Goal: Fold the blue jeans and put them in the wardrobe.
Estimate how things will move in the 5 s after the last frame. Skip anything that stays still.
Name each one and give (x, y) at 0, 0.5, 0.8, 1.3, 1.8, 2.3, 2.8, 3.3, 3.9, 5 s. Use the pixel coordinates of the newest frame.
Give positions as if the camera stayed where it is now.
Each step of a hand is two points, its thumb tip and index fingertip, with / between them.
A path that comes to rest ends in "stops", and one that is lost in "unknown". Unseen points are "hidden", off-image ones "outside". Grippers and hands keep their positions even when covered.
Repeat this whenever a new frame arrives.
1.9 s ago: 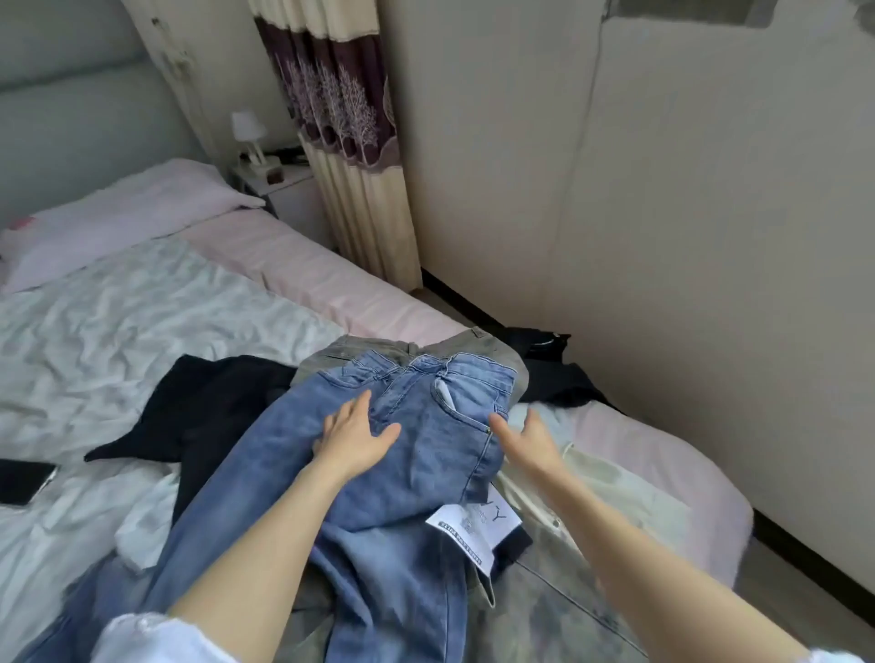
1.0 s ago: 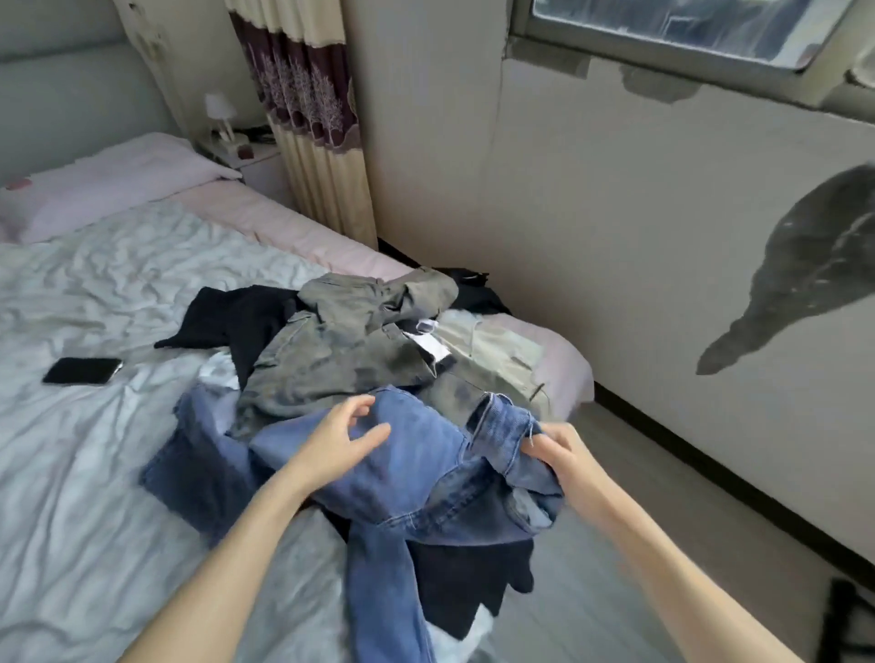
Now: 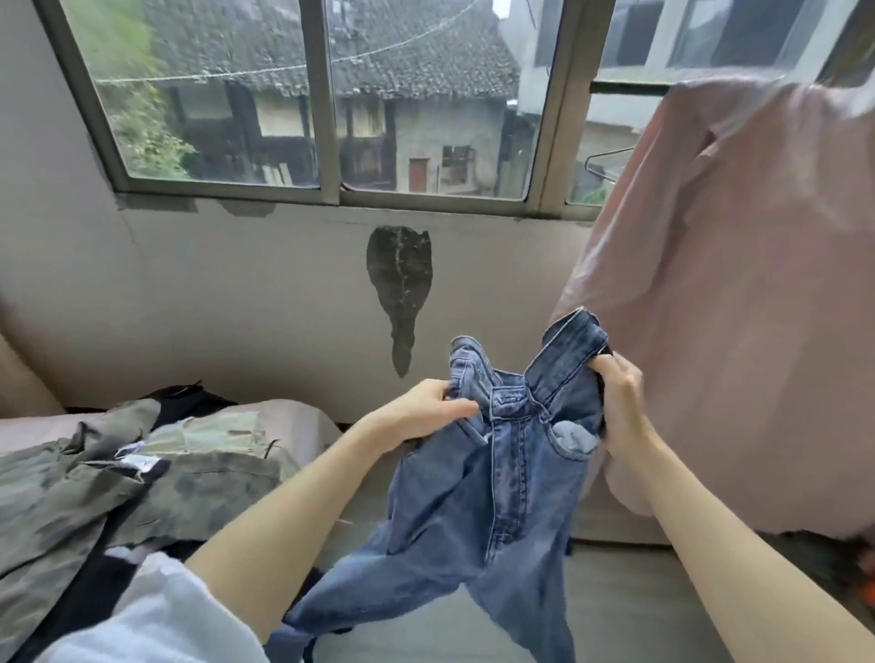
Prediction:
blue jeans: (485, 499) (557, 425) (552, 422) (537, 482) (499, 477) (483, 424) (472, 464) (326, 535) outside outside
left hand: (481, 401)/(477, 409) (504, 272)/(506, 272) (517, 290)/(532, 273) (558, 374)/(568, 355) (514, 340)/(522, 329) (477, 265)/(457, 284) (465, 315)/(477, 314) (178, 435)/(72, 349) unknown
right hand: (583, 361)/(582, 369) (724, 326)/(712, 300) (725, 319)/(739, 307) (546, 333)/(550, 327) (593, 381)/(595, 348) (574, 259)/(583, 259) (552, 343)/(567, 313) (324, 339)/(329, 310) unknown

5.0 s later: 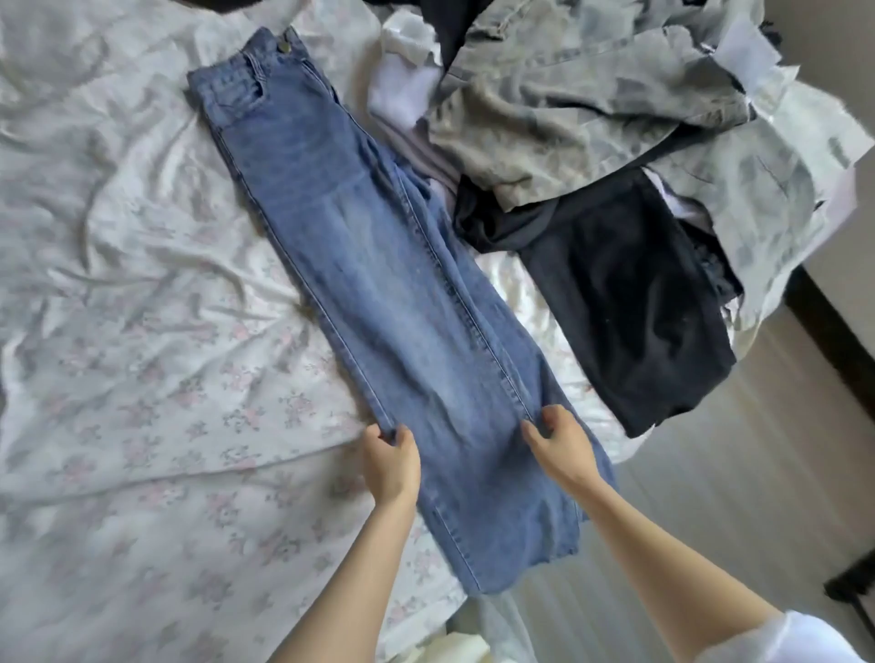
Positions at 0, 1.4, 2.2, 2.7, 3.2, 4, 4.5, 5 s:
blue jeans: (403, 314) (396, 285) (332, 191) (316, 154) (393, 266) (366, 214) (406, 265) (445, 315)
left hand: (400, 427)/(398, 435) (393, 310)/(379, 269) (257, 110)/(179, 70) (260, 126)/(264, 91) (379, 289)/(392, 282) (277, 140)/(247, 119) (356, 288)/(350, 242) (350, 250)/(326, 234)
right hand: (525, 422)/(541, 427) (428, 344)/(422, 304) (290, 121)/(311, 68) outside/(281, 1) (419, 241)/(403, 224) (341, 96)/(330, 76) (442, 190)/(428, 176) (408, 213)/(394, 179)

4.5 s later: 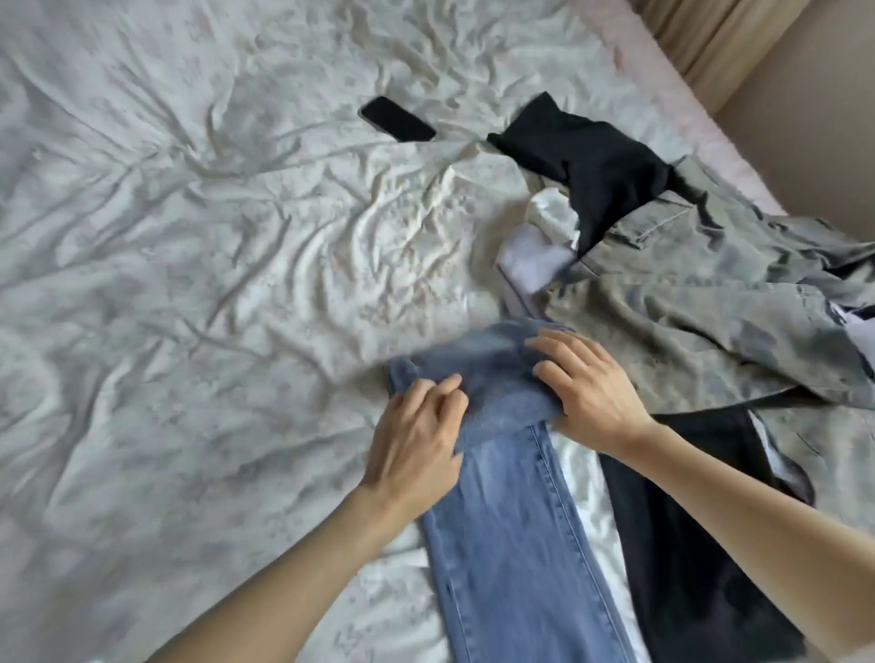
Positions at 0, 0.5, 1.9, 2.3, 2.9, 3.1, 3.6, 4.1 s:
blue jeans: (495, 458) (507, 496) (501, 483) (506, 485) (564, 640) outside outside hidden
left hand: (439, 462)/(451, 419) (437, 393)/(418, 366) (448, 424)/(434, 390) (445, 406)/(419, 405) (480, 572)/(511, 548) (542, 613)/(537, 608) outside/(682, 537) unknown
right hand: (552, 395)/(541, 375) (505, 384)/(501, 345) (501, 399)/(485, 357) (497, 391)/(505, 378) (665, 543)/(623, 520) (770, 608)/(709, 553) (868, 572)/(856, 523) unknown

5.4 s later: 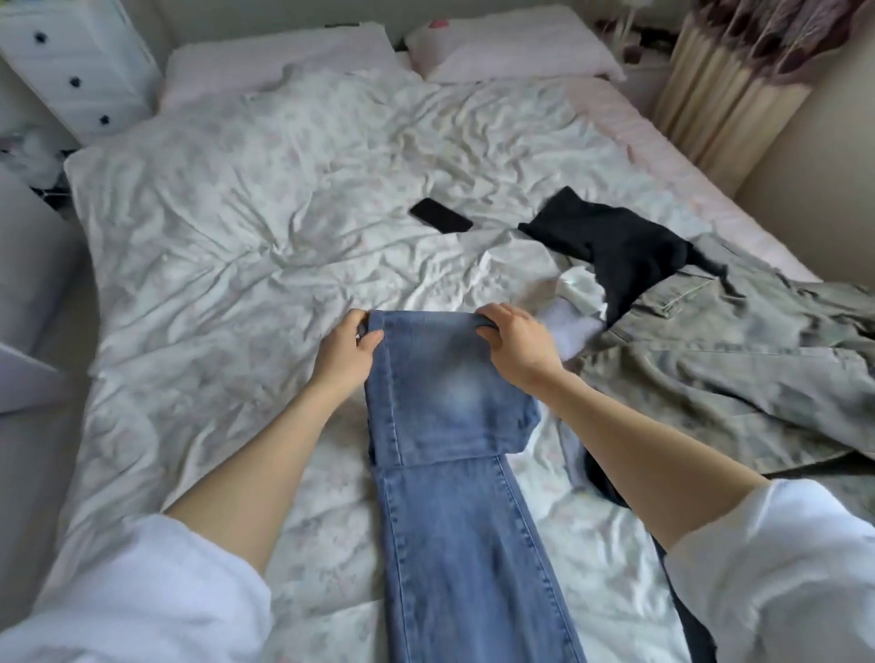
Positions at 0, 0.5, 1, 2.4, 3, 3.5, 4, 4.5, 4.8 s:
blue jeans: (454, 444) (465, 566) (469, 593) (470, 615) (473, 626) (473, 628) (479, 623) (491, 635) (487, 552)
left hand: (376, 327)/(374, 327) (395, 585)/(395, 579) (450, 538)/(425, 482) (391, 501)/(382, 508) (401, 511)/(377, 519) (386, 479)/(388, 451) (460, 500)/(451, 462) (461, 509)/(440, 495) (385, 481)/(364, 476)
right hand: (483, 319)/(477, 314) (533, 542)/(517, 516) (473, 522)/(487, 464) (537, 625)/(585, 585) (518, 483)/(517, 496) (475, 518)/(467, 477) outside outside (595, 541)/(649, 504)

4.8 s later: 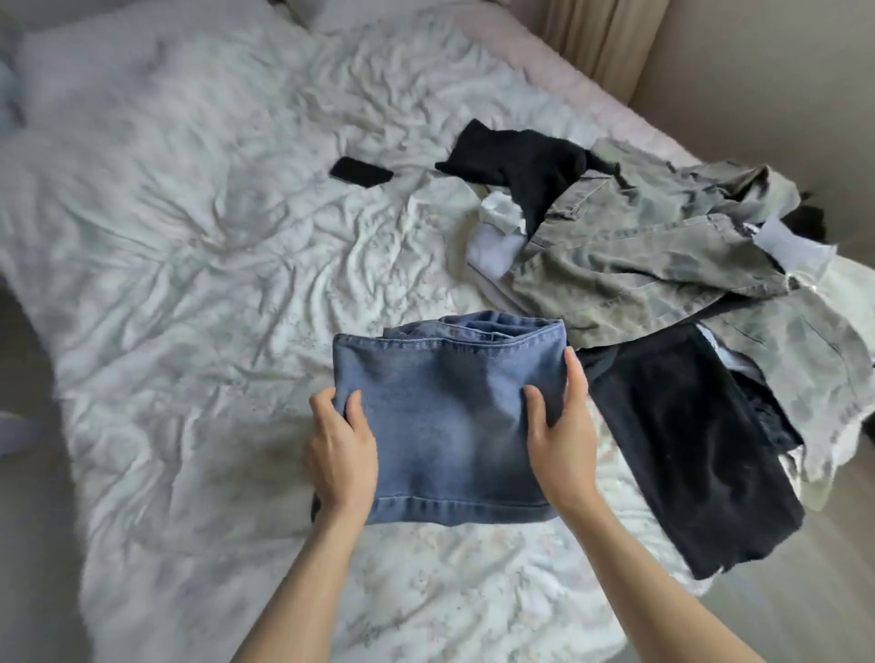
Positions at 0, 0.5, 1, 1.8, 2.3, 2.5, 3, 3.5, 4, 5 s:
blue jeans: (448, 421) (262, 512) (320, 625) outside hidden hidden hidden hidden hidden hidden
left hand: (351, 392)/(332, 395) (19, 593)/(34, 614) outside outside unknown
right hand: (529, 387)/(565, 347) (346, 401)/(357, 346) (352, 566)/(370, 551) outside unknown

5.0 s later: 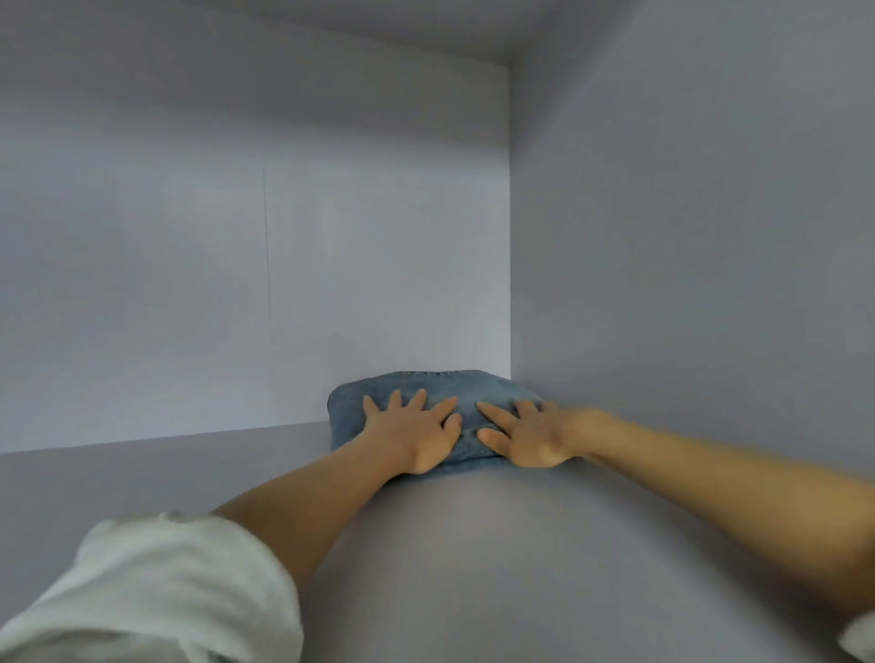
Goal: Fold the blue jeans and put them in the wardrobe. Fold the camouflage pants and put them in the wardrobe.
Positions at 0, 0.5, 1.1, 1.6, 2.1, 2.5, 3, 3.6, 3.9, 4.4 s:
blue jeans: (437, 414) (455, 440) (455, 440) hidden hidden hidden hidden hidden hidden hidden
left hand: (456, 414)/(451, 392) (446, 300)/(441, 262) unknown
right hand: (481, 435)/(477, 404) (596, 372)/(569, 360) unknown

